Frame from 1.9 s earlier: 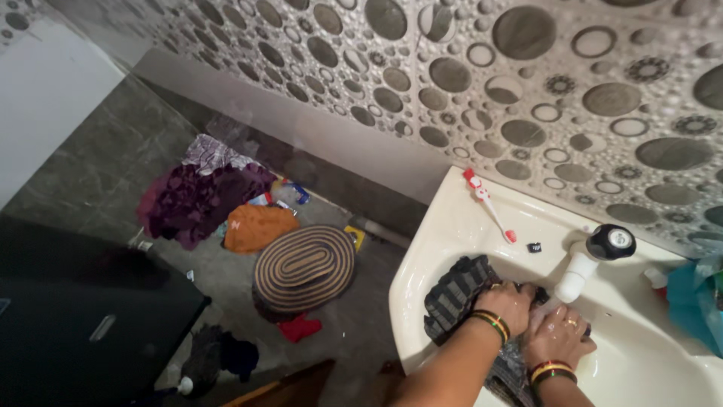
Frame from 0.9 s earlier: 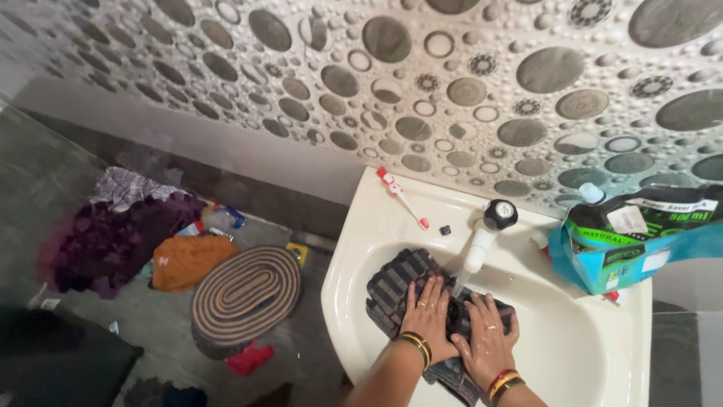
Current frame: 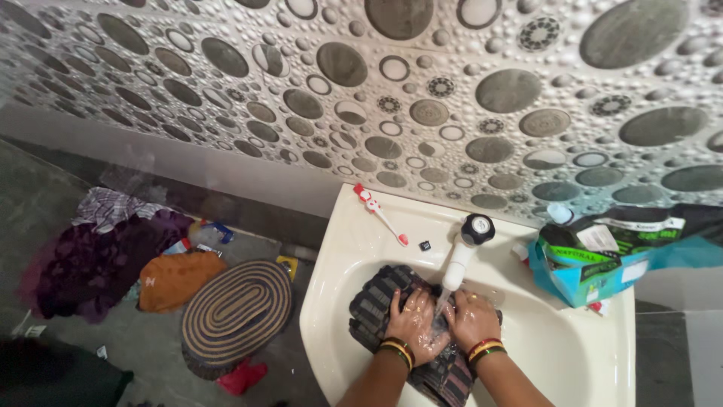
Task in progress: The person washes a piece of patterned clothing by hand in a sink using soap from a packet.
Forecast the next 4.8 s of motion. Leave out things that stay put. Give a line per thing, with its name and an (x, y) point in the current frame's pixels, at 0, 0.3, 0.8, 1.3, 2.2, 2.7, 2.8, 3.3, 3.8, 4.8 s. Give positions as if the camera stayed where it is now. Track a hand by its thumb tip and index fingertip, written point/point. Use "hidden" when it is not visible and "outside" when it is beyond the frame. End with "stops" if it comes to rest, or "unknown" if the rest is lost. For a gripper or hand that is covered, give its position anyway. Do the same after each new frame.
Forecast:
dark patterned garment: (420, 333) (424, 341) (439, 359) (443, 362) (433, 359) (434, 355) (436, 348) (432, 347) (434, 343) (423, 329)
left hand: (445, 337)/(429, 292) (454, 349)/(439, 292) (471, 395)/(446, 322) (447, 310)/(440, 299) (472, 313)/(464, 297) (457, 310)/(448, 301) (456, 337)/(438, 307) (448, 336)/(426, 288) (457, 351)/(428, 319) (439, 318)/(418, 281)
right hand: (444, 304)/(457, 293) (446, 313)/(465, 308) (467, 355)/(491, 355) (467, 361)/(490, 357) (462, 357)/(486, 355) (463, 337)/(476, 320) (461, 326)/(472, 311) (438, 316)/(436, 302) (449, 294)/(443, 282) (438, 322)/(449, 299)

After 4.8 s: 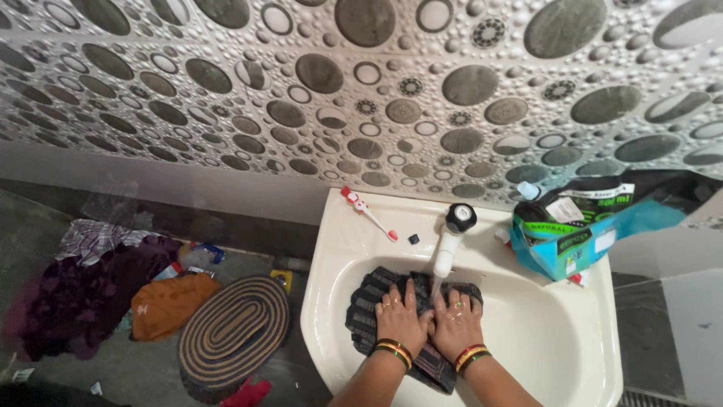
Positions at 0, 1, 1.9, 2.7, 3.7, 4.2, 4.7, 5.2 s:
dark patterned garment: (416, 324) (417, 333) (422, 333) (410, 341) (420, 333) (441, 333) (437, 336) (429, 334)
left hand: (430, 312)/(407, 279) (425, 307)/(413, 292) (430, 334)/(409, 298) (451, 332)/(448, 330) (404, 325)/(397, 302) (449, 340)/(432, 299) (440, 292)/(430, 284) (417, 331)/(410, 296)
right hand: (429, 317)/(438, 294) (428, 312)/(436, 296) (574, 298)/(512, 283) (565, 302)/(481, 260) (405, 333)/(425, 284) (468, 322)/(499, 308) (463, 336)/(491, 294) (423, 349)/(437, 300)

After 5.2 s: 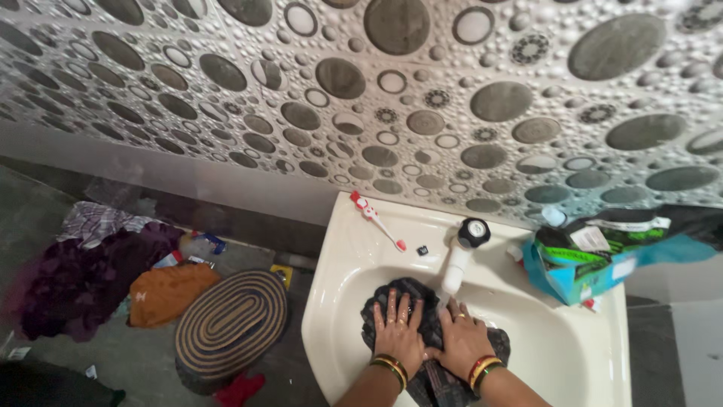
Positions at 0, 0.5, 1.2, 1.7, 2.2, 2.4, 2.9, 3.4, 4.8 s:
dark patterned garment: (433, 341) (436, 340) (458, 367) outside (424, 322) (423, 324) (444, 319) (449, 339) (437, 347)
left hand: (421, 337)/(416, 300) (430, 326)/(429, 309) (455, 363)/(423, 303) (530, 356)/(533, 318) (396, 277)/(404, 259) (373, 269)/(390, 271) (430, 330)/(436, 303) (431, 351)/(435, 314) (430, 391)/(419, 313)
right hand: (426, 356)/(444, 307) (439, 335)/(452, 313) (498, 360)/(532, 346) outside (437, 399)/(459, 315) (418, 370)/(432, 311) (422, 323)/(427, 284) (471, 392)/(466, 368) (442, 324)/(447, 318)

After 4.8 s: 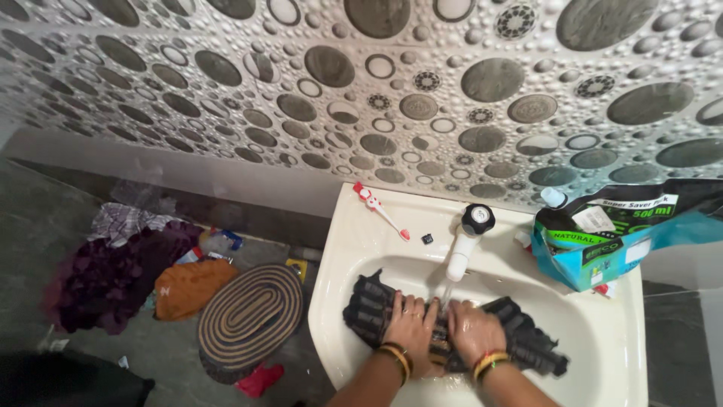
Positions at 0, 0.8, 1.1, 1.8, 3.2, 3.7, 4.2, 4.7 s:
dark patterned garment: (447, 332) (445, 308) (451, 303) (509, 372) (444, 321) (439, 326) (444, 327) (445, 327)
left hand: (441, 376)/(429, 300) (446, 333)/(430, 291) (451, 335)/(432, 277) (462, 341)/(462, 344) (425, 366)/(429, 290) (395, 342)/(409, 285) (400, 360)/(411, 284) (404, 365)/(412, 290)
right hand: (453, 310)/(458, 304) (451, 307)/(454, 298) (455, 315)/(461, 284) (603, 396)/(603, 372) (430, 320)/(439, 291) (433, 312)/(466, 300) (409, 318)/(429, 285) (443, 309)/(483, 296)

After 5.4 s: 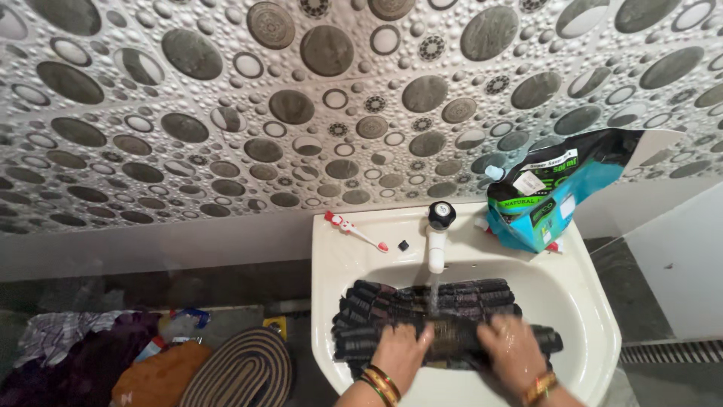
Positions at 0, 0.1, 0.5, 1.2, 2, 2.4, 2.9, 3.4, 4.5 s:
dark patterned garment: (441, 326) (446, 330) (447, 329) (451, 338) (450, 332) (449, 334) (437, 334) (440, 321) (438, 325)
left hand: (415, 357)/(426, 329) (420, 382)/(433, 342) (427, 397)/(424, 347) (431, 395)/(413, 312) (426, 306)/(413, 296) (398, 309)/(392, 304) (382, 326)/(389, 310) (390, 314)/(385, 299) (424, 350)/(432, 315)
right hand: (493, 347)/(480, 329) (489, 367)/(479, 351) (410, 333)/(411, 317) (420, 308)/(458, 297) (431, 287)/(423, 282) (427, 286)/(418, 282) (460, 308)/(461, 291) (528, 294)/(528, 281) (458, 324)/(476, 292)

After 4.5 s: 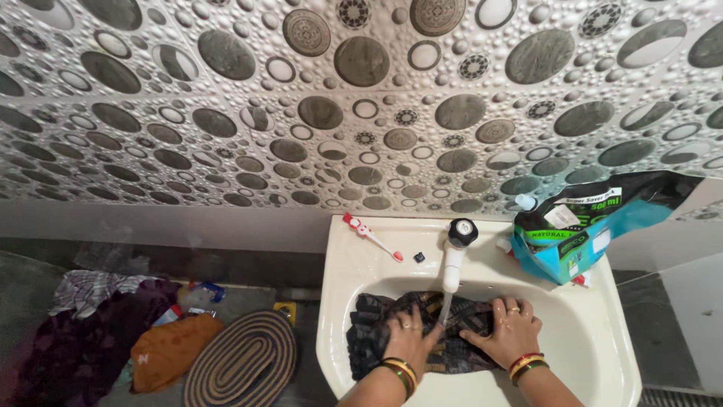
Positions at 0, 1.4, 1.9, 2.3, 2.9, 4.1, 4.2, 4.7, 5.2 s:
dark patterned garment: (443, 332) (441, 334) (445, 334) (446, 334) (464, 331) (448, 333) (452, 333) (453, 331) (439, 312)
left hand: (425, 355)/(438, 321) (446, 368)/(425, 327) (427, 376)/(425, 326) (388, 363)/(359, 292) (458, 331)/(454, 320) (401, 344)/(355, 301) (403, 343)/(367, 313) (437, 360)/(431, 310) (450, 322)/(425, 289)
right hand: (464, 336)/(489, 306) (429, 309)/(441, 310) (427, 297)/(436, 300) (486, 337)/(530, 306) (502, 326)/(532, 321) (494, 329)/(525, 313) (497, 326)/(524, 309) (464, 345)/(496, 293) (448, 320)/(468, 291)

